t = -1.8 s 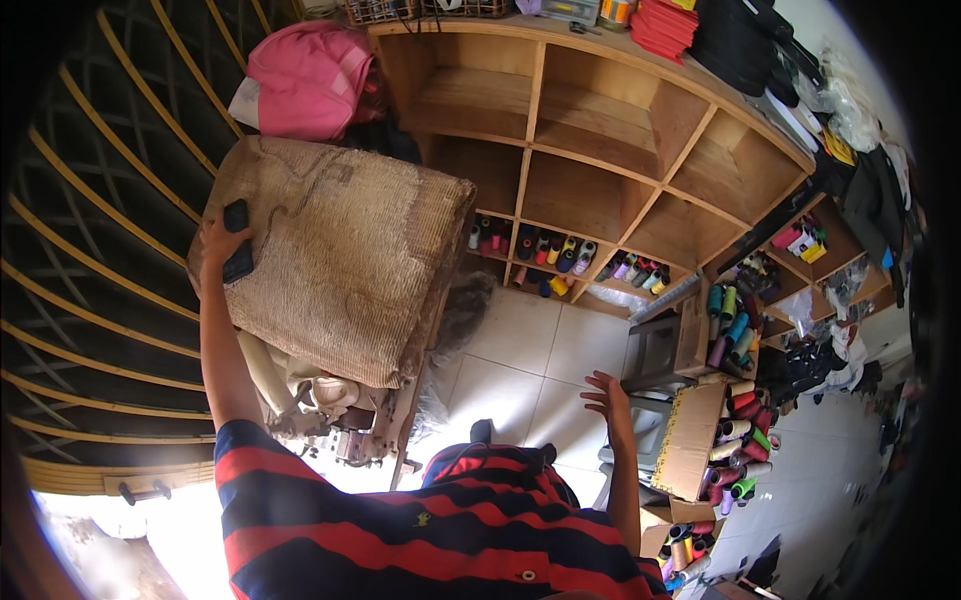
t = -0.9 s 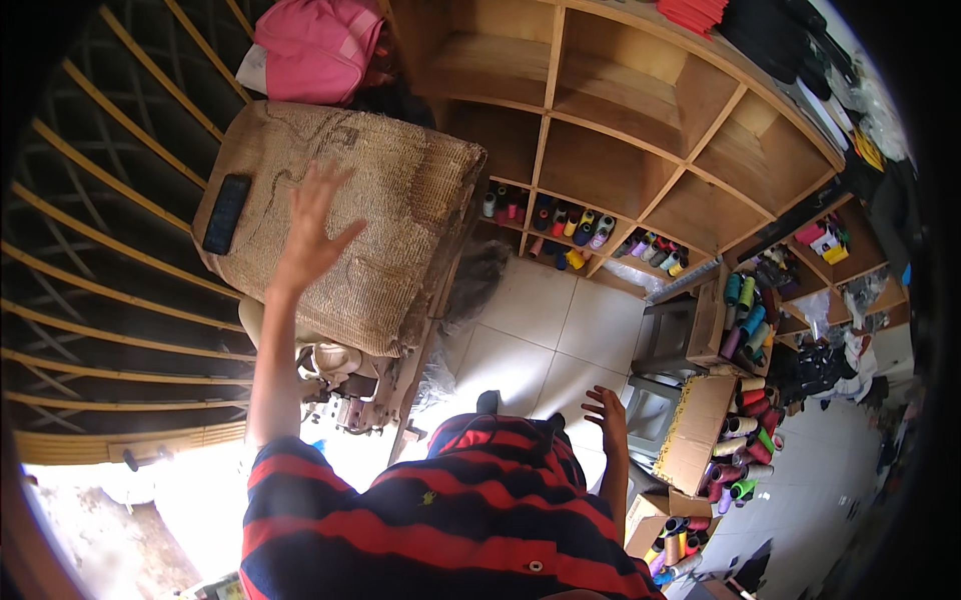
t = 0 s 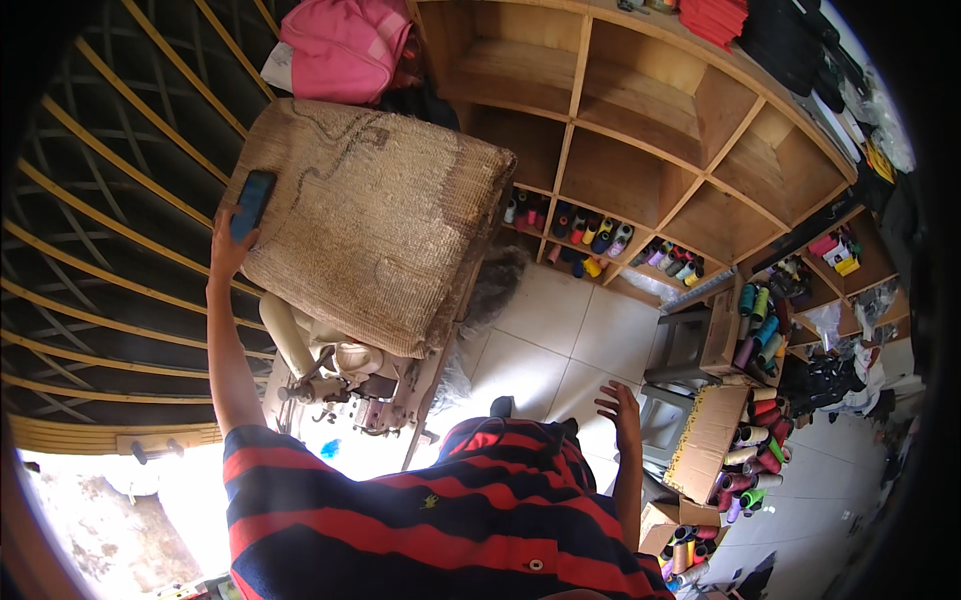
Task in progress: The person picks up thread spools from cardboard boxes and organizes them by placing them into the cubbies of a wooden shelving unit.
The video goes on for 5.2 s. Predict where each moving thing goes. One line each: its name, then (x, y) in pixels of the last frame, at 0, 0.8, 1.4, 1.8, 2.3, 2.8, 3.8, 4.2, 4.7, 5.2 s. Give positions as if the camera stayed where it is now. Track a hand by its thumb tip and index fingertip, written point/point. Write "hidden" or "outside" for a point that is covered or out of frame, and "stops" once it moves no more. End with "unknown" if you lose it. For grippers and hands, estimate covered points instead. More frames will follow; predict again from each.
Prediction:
black smartphone: (251, 204) (276, 199) (704, 297) hidden hidden hidden hidden hidden hidden hidden
left hand: (255, 232)/(241, 206) (293, 208)/(290, 190) (764, 316)/(765, 317) (896, 351)/(906, 342) (882, 208)/(898, 234) (877, 194)/(894, 225) (766, 401)/(774, 398) (751, 413)/(764, 410) (754, 413)/(759, 403) (768, 397)/(767, 388)
right hand: (621, 385)/(609, 383) (676, 364)/(659, 357) (804, 420)/(817, 396) (807, 428)/(805, 411) (783, 384)/(777, 374) (777, 366)/(771, 358) (776, 430)/(781, 422) (764, 427)/(773, 419) (760, 424)/(773, 420) (736, 426)/(740, 418)

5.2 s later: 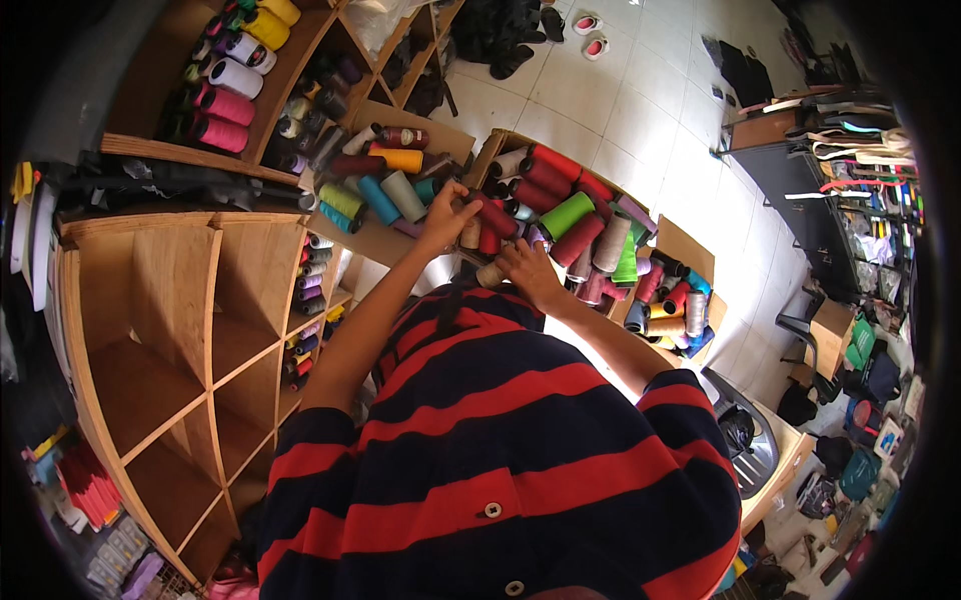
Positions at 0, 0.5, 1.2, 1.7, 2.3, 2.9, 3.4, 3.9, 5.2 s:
maroon thread spool: (493, 214) (444, 207) (368, 221) (352, 259) (370, 311) (354, 362) (317, 315) (354, 281) (419, 200)
left hand: (481, 203)/(467, 195) (423, 193)/(413, 179) (330, 209)/(334, 181) (329, 224)/(353, 203) (378, 279)/(386, 247) (356, 351)/(369, 337) (305, 302)/(330, 288) (344, 264)/(366, 254) (411, 186)/(425, 180)
right hand: (512, 270)/(502, 259) (525, 230)/(512, 223) (415, 238)/(408, 223) (452, 185)/(450, 205) (402, 279)/(399, 274) (346, 331)/(349, 324) (335, 321)/(343, 317) (505, 195)/(487, 184) (531, 190)/(540, 166)

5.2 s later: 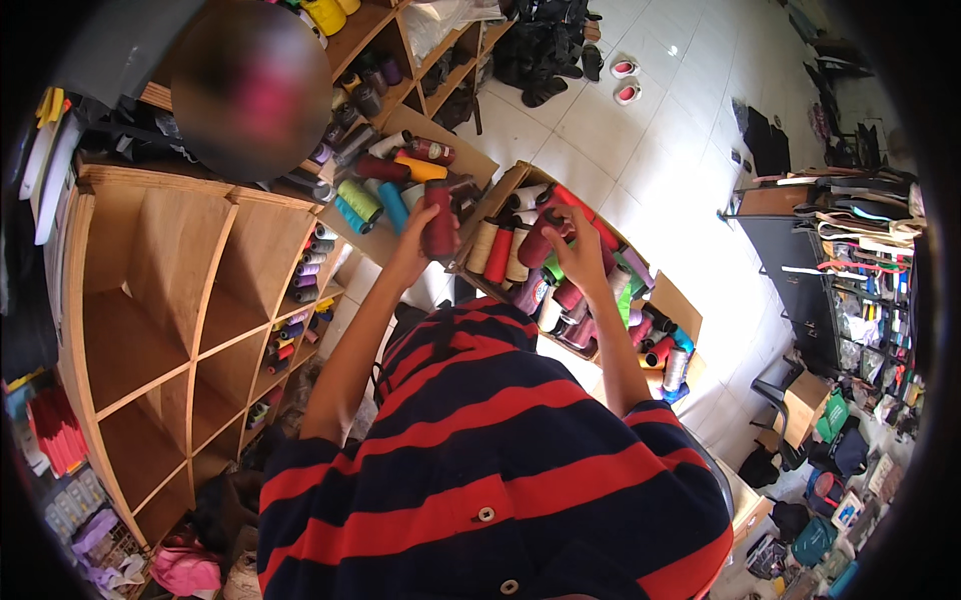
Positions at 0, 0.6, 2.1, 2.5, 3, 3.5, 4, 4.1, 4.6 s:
maroon thread spool: (438, 219) (410, 243) (360, 256) (171, 309) (127, 298) (114, 302) (113, 289) stops
maroon thread spool: (539, 240) (481, 238) hidden hidden hidden hidden hidden hidden hidden
left hand: (433, 203)/(446, 199) (406, 218)/(429, 227) (378, 248)/(362, 224) (209, 307)/(191, 302) (199, 328)/(184, 322) (206, 329)/(193, 322) (208, 322)/(194, 317) (210, 319)/(194, 314) (259, 358)/(252, 343)
right hand: (545, 230)/(558, 208) (486, 189)/(457, 190) (407, 265)/(405, 235) (209, 299)/(202, 274) (142, 290)/(136, 273) (113, 291)/(124, 282) (132, 277)/(124, 261) (146, 284)/(135, 269) (320, 293)/(307, 264)

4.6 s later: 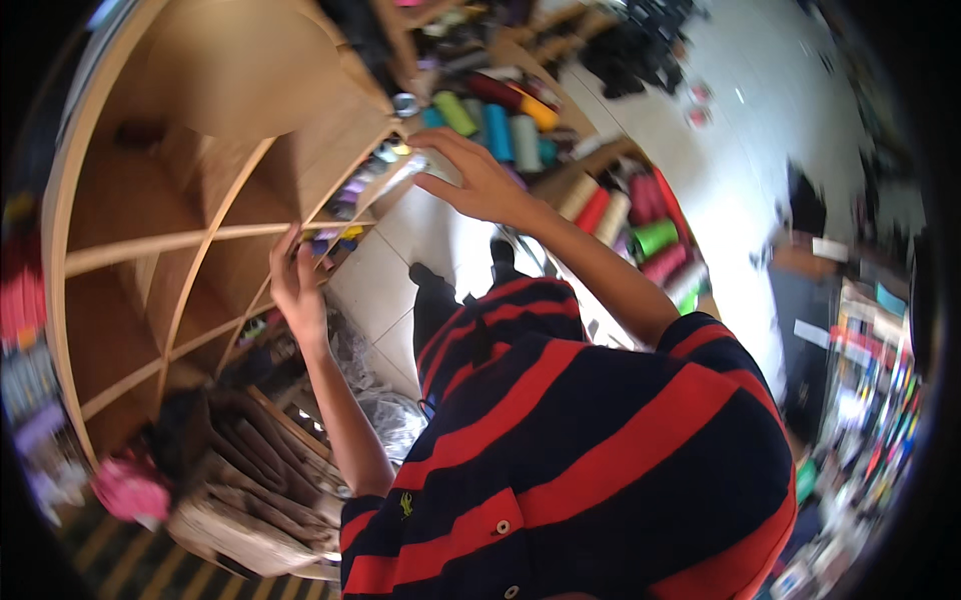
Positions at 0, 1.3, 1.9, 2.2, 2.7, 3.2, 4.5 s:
maroon thread spool: (665, 262) (659, 256) (629, 290) (624, 325) (625, 324) (620, 319) (403, 333)
maroon thread spool: hidden (684, 329) (684, 329) (684, 329) (684, 329) (661, 331) (455, 288)
left hand: (302, 245)/(296, 228) (636, 262)/(629, 234) (608, 291)/(606, 258) (618, 306)/(611, 289) (624, 317)/(612, 300) (616, 315)/(605, 297) (447, 321)/(424, 304)
right hand: (418, 180)/(412, 145) (667, 328)/(677, 319) (707, 315)/(711, 305) (653, 333)/(663, 321) (660, 335)/(665, 324) (668, 334)/(659, 320) (455, 269)/(448, 260)

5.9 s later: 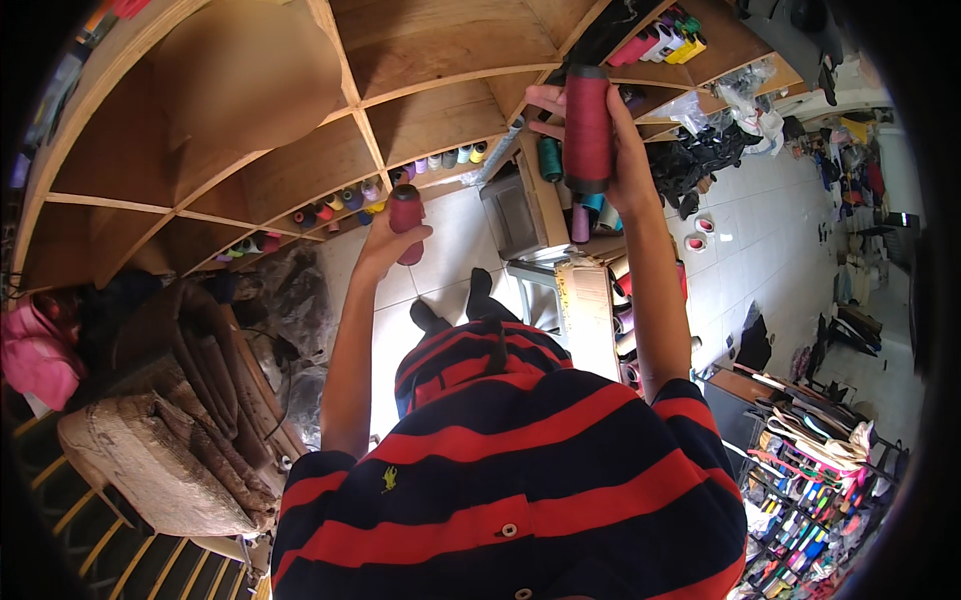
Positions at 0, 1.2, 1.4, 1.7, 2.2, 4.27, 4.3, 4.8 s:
maroon thread spool: (405, 223) (371, 128) (374, 156) (368, 176) (371, 185) (652, 376) (651, 376) (659, 373)
maroon thread spool: (587, 129) outside outside outside outside outside stops
left hand: (426, 231)/(418, 199) (395, 114)/(382, 107) (399, 142)/(386, 134) (392, 164)/(379, 157) (390, 172)/(378, 167) (665, 322)/(678, 331) (665, 323)/(679, 330) (688, 307)/(690, 296)
right hand: (612, 84)/(548, 87) (385, 8)/outside outside outside outside (645, 371)/(661, 368) (643, 372)/(659, 368) (651, 372)/(668, 364)

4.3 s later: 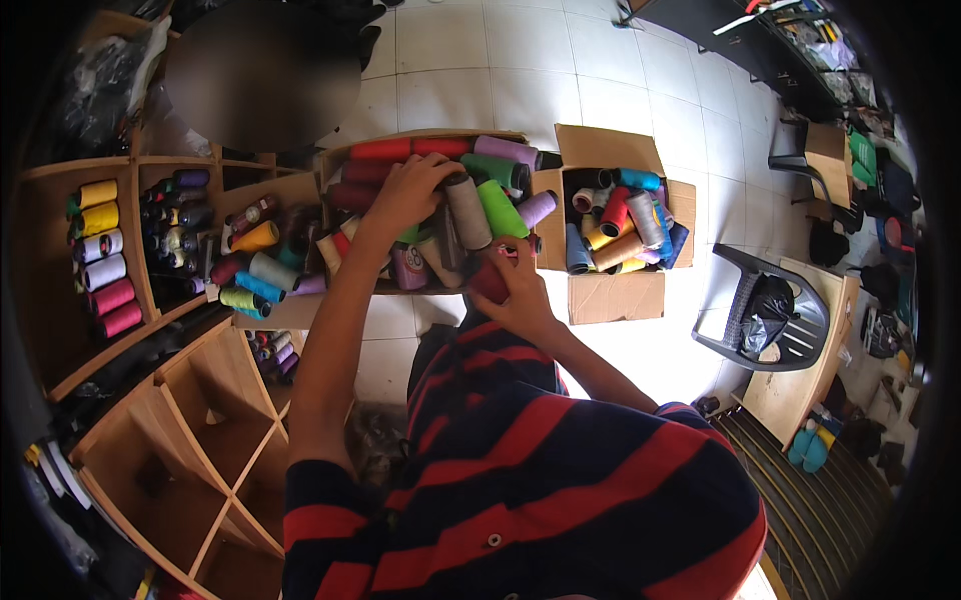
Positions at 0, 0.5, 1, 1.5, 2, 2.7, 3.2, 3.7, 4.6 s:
maroon thread spool: (490, 277) (489, 264) (463, 262) (284, 366) (189, 496) (148, 489) (144, 472) (143, 469) (145, 479)
maroon thread spool: hidden (418, 156) (338, 197) (265, 359) (220, 464) (235, 496) (251, 506) stops
left hand: (435, 195)/(457, 166) (415, 155)/(406, 134) (300, 180)/(326, 173) (224, 363)/(249, 335) (219, 465)/(211, 456) (227, 500)/(226, 493) (242, 507)/(241, 500) (237, 500)/(235, 493) (240, 500)/(238, 492)
right hand: (475, 295)/(485, 254) (480, 282)/(484, 237) (453, 278)/(461, 236) (304, 359)/(286, 335) (233, 476)/(209, 461) (151, 457)/(132, 458) (146, 447)/(128, 443) (147, 444)/(131, 438) (167, 465)/(159, 474)

